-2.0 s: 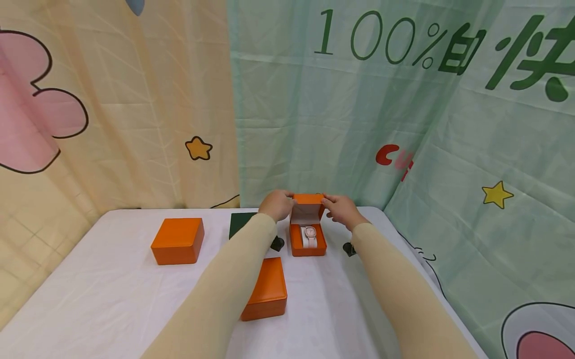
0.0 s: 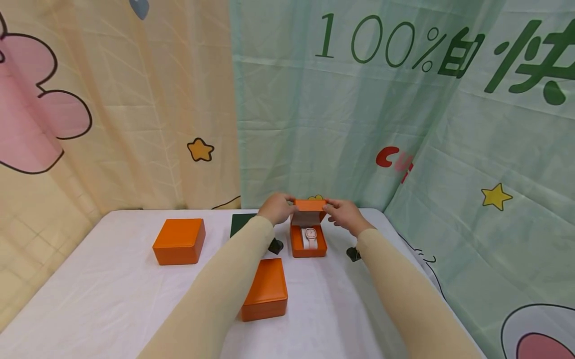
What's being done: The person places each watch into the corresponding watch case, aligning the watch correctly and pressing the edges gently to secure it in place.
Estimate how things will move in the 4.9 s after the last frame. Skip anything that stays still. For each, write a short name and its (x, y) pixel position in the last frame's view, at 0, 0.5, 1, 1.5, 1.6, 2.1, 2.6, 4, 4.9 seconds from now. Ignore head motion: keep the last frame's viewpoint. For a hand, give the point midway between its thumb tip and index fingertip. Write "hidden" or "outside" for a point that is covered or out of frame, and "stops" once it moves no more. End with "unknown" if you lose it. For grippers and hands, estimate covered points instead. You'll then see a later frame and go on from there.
left hand: (295, 206) (296, 208) (297, 210) (297, 212) (297, 212) (297, 215) (297, 218) (297, 228) (296, 241)
right hand: (323, 203) (322, 204) (322, 207) (323, 208) (322, 208) (323, 211) (322, 214) (323, 226) (323, 238)

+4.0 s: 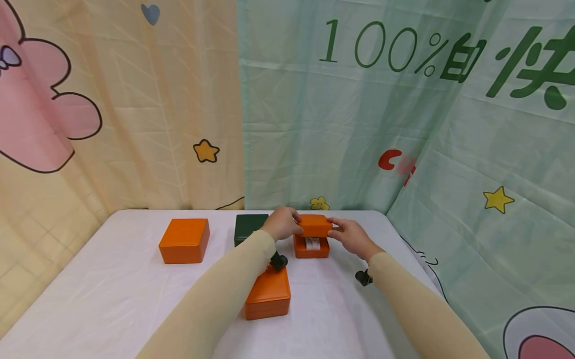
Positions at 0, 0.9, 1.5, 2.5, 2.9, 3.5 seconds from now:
left hand: (301, 229) (299, 242) (280, 225) (213, 256) (214, 258) (212, 262)
right hand: (326, 227) (326, 239) (322, 235) (303, 250) (299, 252) unknown

